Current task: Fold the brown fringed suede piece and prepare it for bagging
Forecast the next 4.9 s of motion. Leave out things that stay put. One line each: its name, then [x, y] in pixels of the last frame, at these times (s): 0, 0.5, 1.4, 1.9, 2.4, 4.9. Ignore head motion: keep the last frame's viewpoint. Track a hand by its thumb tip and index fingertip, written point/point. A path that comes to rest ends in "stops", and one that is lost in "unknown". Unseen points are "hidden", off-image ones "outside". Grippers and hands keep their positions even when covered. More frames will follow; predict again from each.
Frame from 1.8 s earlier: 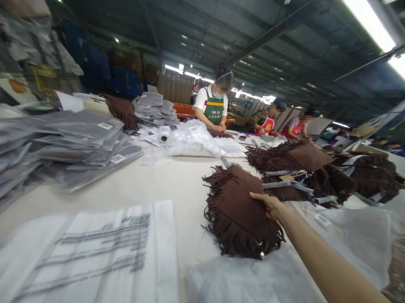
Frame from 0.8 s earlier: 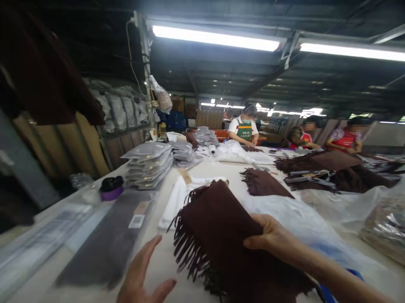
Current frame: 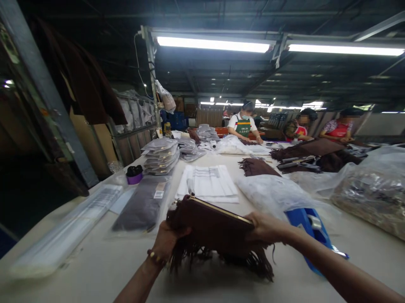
brown fringed suede pouch: [216, 232] [208, 206] [214, 243] [215, 247] [217, 244] [206, 239]
left hand: [193, 229]/[191, 222] [176, 208]/[175, 207] [171, 267]/[172, 241] [178, 243]/[181, 248] [179, 216]/[181, 208] [225, 270]/[230, 263]
right hand: [249, 241]/[240, 234] [245, 218]/[232, 210] [250, 267]/[233, 246] unknown

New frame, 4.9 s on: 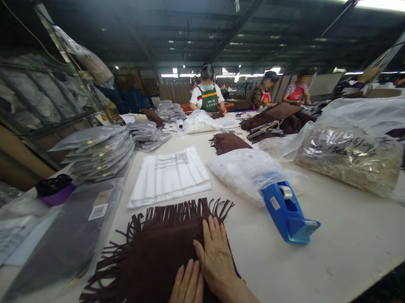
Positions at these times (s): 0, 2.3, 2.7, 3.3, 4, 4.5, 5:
brown fringed suede pouch: [168, 257] [166, 258] [180, 258] [182, 276] [182, 229] [179, 216] [183, 258]
left hand: [194, 291]/[201, 274] [102, 280]/[137, 256] [173, 279]/[156, 242] [134, 267]/[141, 251] [152, 219]/[165, 219] [167, 209]/[186, 208] outside/[189, 254]

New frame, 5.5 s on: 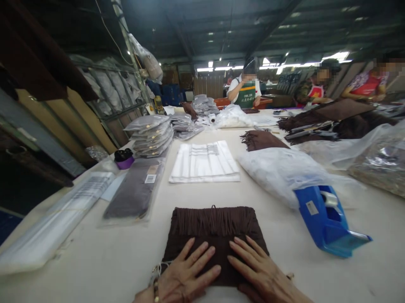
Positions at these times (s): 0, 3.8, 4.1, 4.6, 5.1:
brown fringed suede pouch: [215, 244] [211, 217] stops
small clear plastic bag: hidden [277, 231] [256, 236] [217, 223] [210, 212]
left hand: [200, 279]/[220, 268] [266, 229]/[263, 234] [260, 231]/[262, 238] [199, 213]/[198, 218] [193, 204]/[197, 193]
right hand: [245, 281]/[226, 258] [285, 240]/[281, 249] [275, 232]/[266, 232] [232, 214]/[233, 214] [228, 203]/[229, 200]

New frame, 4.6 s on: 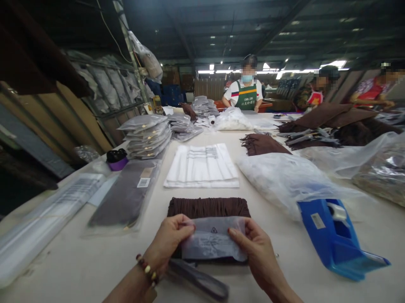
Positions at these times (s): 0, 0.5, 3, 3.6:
brown fringed suede pouch: [209, 229] [209, 229] [217, 236] [211, 234]
small clear plastic bag: [214, 238] [207, 223] [212, 224] [212, 224]
left hand: [195, 226]/[193, 232] [188, 214]/[193, 201] outside/[152, 298] outside
right hand: [232, 230]/[233, 228] [227, 214]/[228, 209] [209, 268]/[196, 256] [208, 262]/[194, 251]

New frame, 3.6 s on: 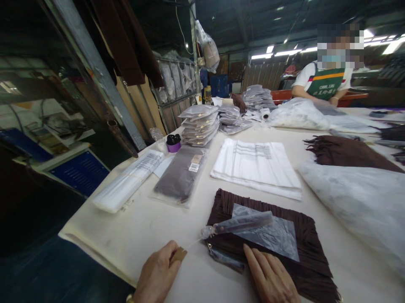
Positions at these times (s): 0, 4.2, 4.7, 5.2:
brown fringed suede pouch: [266, 242] [247, 219] stops
left hand: [173, 261]/[176, 264] [232, 174]/[229, 177] [245, 182]/[243, 173] [246, 176]/[243, 175]

